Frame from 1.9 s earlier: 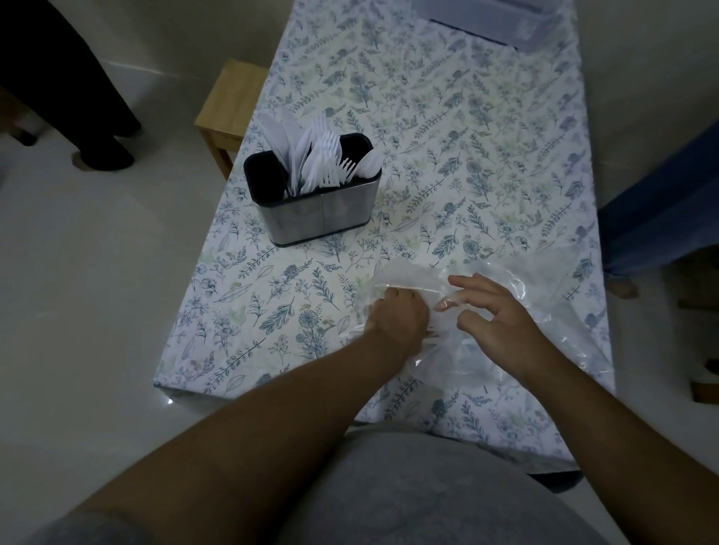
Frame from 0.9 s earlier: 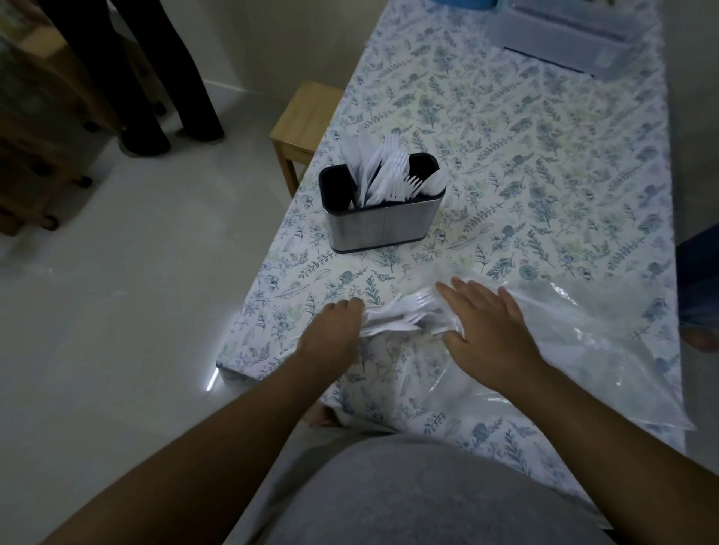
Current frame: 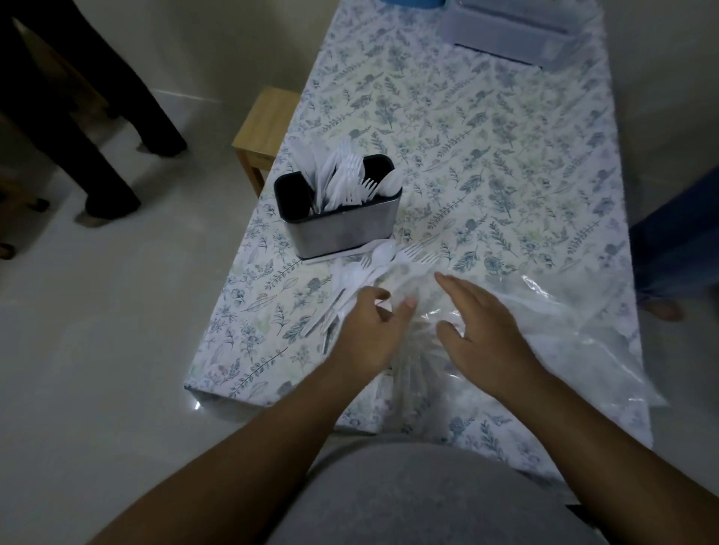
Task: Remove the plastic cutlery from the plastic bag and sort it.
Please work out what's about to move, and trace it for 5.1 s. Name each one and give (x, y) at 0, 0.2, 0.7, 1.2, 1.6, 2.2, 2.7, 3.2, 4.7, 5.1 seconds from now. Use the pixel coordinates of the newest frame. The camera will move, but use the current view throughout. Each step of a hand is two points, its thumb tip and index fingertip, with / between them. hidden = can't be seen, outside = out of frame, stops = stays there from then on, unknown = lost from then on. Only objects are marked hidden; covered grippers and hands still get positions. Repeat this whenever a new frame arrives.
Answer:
clear plastic bag: (522, 343) (515, 344) (510, 348) (518, 340) (504, 342) (512, 342) (521, 337) (528, 337) (508, 296) (522, 297)
bunch of mixed white plastic cutlery: hidden (454, 341) (454, 341) (454, 341) (454, 341) (454, 341) (459, 347) (461, 350) (377, 273) (409, 279)
left hand: (413, 301)/(390, 295) (425, 330)/(389, 297) (398, 326)/(408, 292) (401, 341)/(407, 306) (402, 323)/(383, 291) (405, 333)/(431, 319) (445, 353)/(438, 316) (445, 346)/(431, 317) (370, 307)/(351, 303) (399, 336)/(381, 321)
right hand: (438, 322)/(436, 276) (494, 346)/(483, 308) (523, 343)/(505, 326) (518, 323)/(502, 312) (494, 326)/(490, 303) (442, 329)/(444, 323) (470, 315)/(462, 325) (489, 317)/(478, 324) (443, 376)/(429, 344) (451, 364)/(445, 327)

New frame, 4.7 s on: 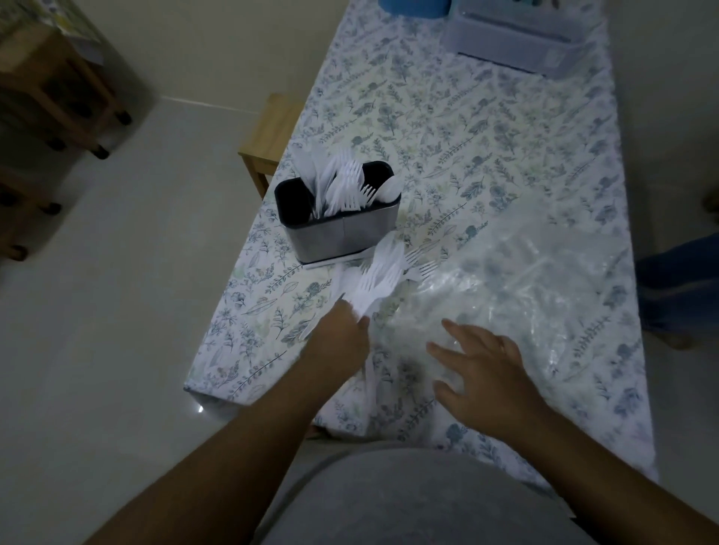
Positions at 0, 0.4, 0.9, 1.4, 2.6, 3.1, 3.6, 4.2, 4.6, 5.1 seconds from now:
bunch of mixed white plastic cutlery: (376, 279) (407, 285) (407, 283) (407, 283) hidden hidden hidden hidden hidden hidden
bundle of white plastic knives: hidden hidden hidden hidden (456, 330) (459, 340) (458, 338) (457, 332) (476, 332) (467, 324)
left hand: (368, 312)/(350, 308) (397, 341)/(380, 326) (383, 334)/(368, 338) (367, 322)/(357, 339) (330, 317)/(322, 327) (356, 328)/(348, 327) (347, 329)/(342, 339) (422, 350)/(417, 364) (420, 298)/(410, 310) (436, 312)/(433, 331)
right hand: (440, 382)/(427, 350) (448, 371)/(443, 333) (443, 369)/(429, 335) (430, 334)/(420, 323) (446, 322)/(427, 327) (445, 343)/(431, 338) (433, 341)/(422, 339) (435, 326)/(426, 332) (456, 340)/(454, 342) (444, 314)/(426, 321)

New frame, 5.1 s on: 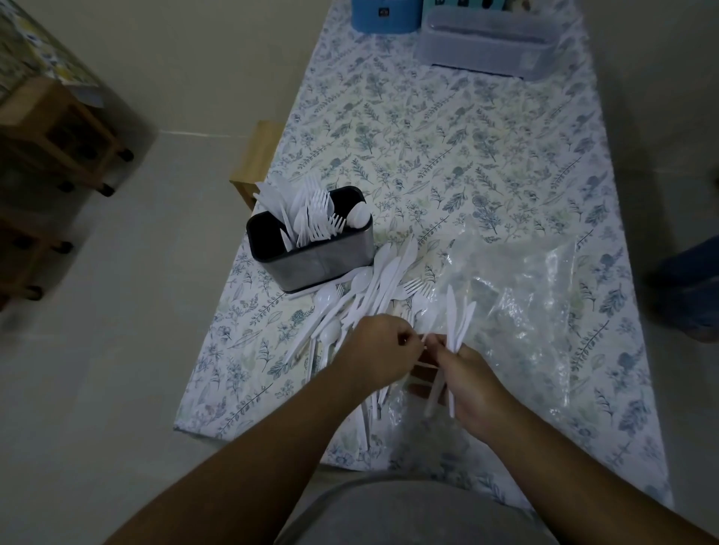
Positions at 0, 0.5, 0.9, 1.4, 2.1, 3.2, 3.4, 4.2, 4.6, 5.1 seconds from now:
bundle of white plastic knives: (452, 346) (461, 349) (461, 351) (441, 353) (454, 354) (439, 348) (449, 355) (462, 364) (453, 364) (452, 367)
left hand: (416, 336)/(414, 356) (381, 306)/(372, 314) (384, 305)/(375, 304) (418, 376)/(402, 381) (391, 342)/(388, 356) (405, 374)/(400, 390) (405, 358)/(396, 378) (371, 321)/(362, 333) (365, 343)/(358, 360) (378, 324)/(368, 336)
right hand: (427, 337)/(410, 345) (447, 346)/(431, 341) (438, 338)/(424, 357) (411, 344)/(406, 366) (422, 342)/(414, 348) (400, 349)/(400, 366) (414, 349)/(414, 367) (429, 364)/(424, 371) (417, 361)/(408, 362) (418, 367)/(421, 371)

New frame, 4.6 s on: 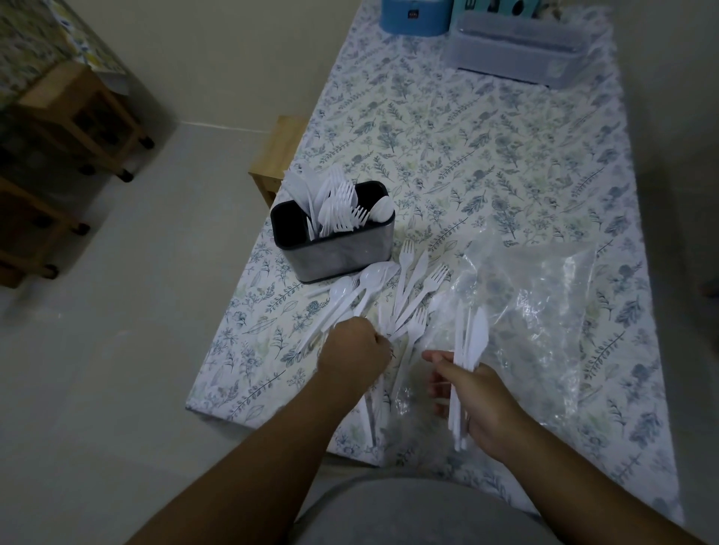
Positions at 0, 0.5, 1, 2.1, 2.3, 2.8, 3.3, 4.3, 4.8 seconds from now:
bundle of white plastic knives: (466, 362) (465, 365) (447, 353) (453, 362) (433, 357) (438, 352) (449, 357) (462, 310) (453, 356)
left hand: (379, 336)/(372, 352) (392, 319)/(381, 330) (401, 377)/(394, 385) (327, 314)/(329, 316) (394, 365)/(395, 372) (345, 332)/(346, 340) (390, 312)/(379, 325) (369, 321)/(408, 336) (381, 432)/(365, 427)
right hand: (431, 357)/(421, 357) (432, 363)/(434, 367) (417, 341)/(409, 353) (419, 356)/(412, 358) (404, 344)/(394, 350) (403, 344)/(406, 361) (421, 342)/(419, 365) (432, 292)/(421, 306) (428, 364)/(428, 369)

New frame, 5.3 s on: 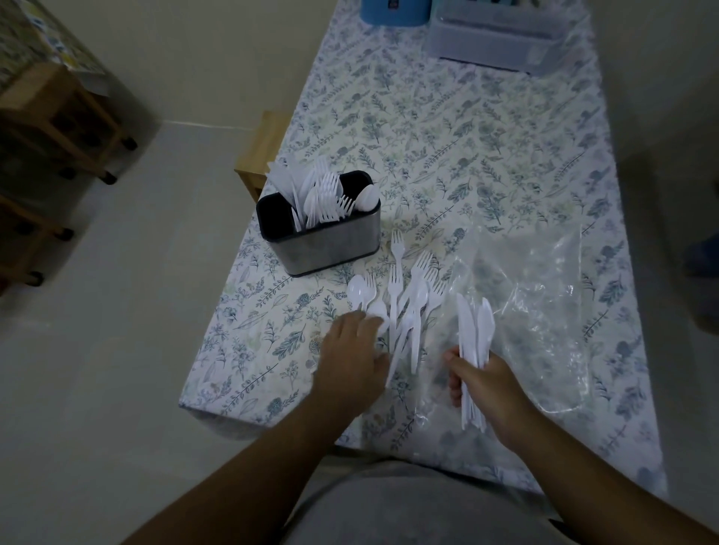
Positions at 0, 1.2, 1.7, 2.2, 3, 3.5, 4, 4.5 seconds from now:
bundle of white plastic knives: (474, 354) (372, 310) (354, 303) (314, 269) (261, 185) (273, 209) (274, 199) (274, 199)
left hand: (391, 353)/(387, 319) (380, 324)/(388, 339) (355, 307)/(365, 323) (310, 279)/(320, 277) (253, 198)/(258, 185) (264, 219)/(261, 199) (340, 325)/(333, 335) (364, 276)/(351, 289)
right hand: (447, 358)/(447, 365) (349, 336)/(345, 336) (366, 302)/(348, 318) (316, 271)/(297, 264) (258, 190)/(256, 187) (271, 210)/(270, 190) (374, 301)/(369, 294) (425, 349)/(412, 345)

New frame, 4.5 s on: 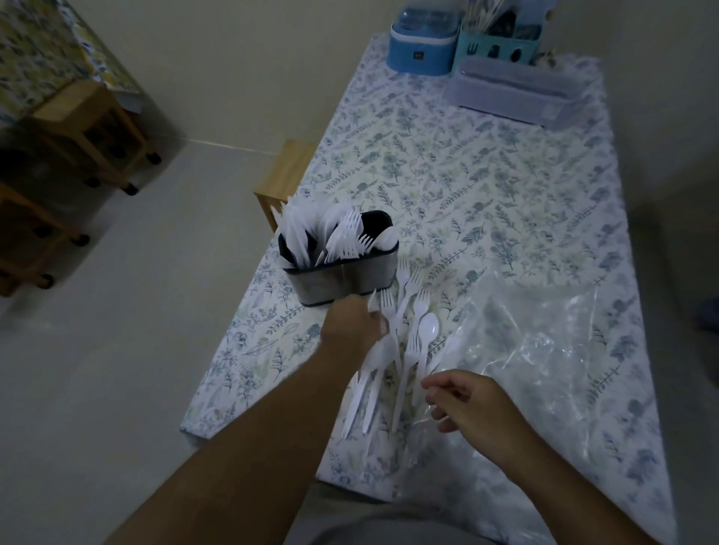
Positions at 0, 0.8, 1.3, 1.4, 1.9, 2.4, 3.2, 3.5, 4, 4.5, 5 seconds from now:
bundle of white plastic forks: hidden (465, 371) (454, 350) (456, 350) (461, 351) (459, 366) (458, 347) (466, 348) (463, 352) stops
white plastic fork: (409, 294) (409, 294) (409, 294) (409, 294) (409, 294) (409, 294) (409, 294) (409, 294) (409, 292) (432, 326) hidden
left hand: (376, 311)/(363, 323) (418, 340)/(412, 353) (395, 307)/(386, 333) (388, 309)/(379, 334) (428, 314)/(425, 330) (415, 329)/(412, 338) (444, 370)/(446, 385) (443, 365)/(446, 383) (397, 315)/(395, 309) (420, 352)/(426, 334) (437, 362)/(455, 353)
right hand: (435, 394)/(422, 388) (457, 361)/(444, 356) (447, 350)/(438, 361) (451, 348)/(439, 364) (459, 340)/(438, 335) (457, 366)/(441, 357) (451, 343)/(430, 350) (459, 342)/(433, 348) (453, 356)/(437, 351) (451, 349)/(436, 345) (447, 359)/(433, 356)

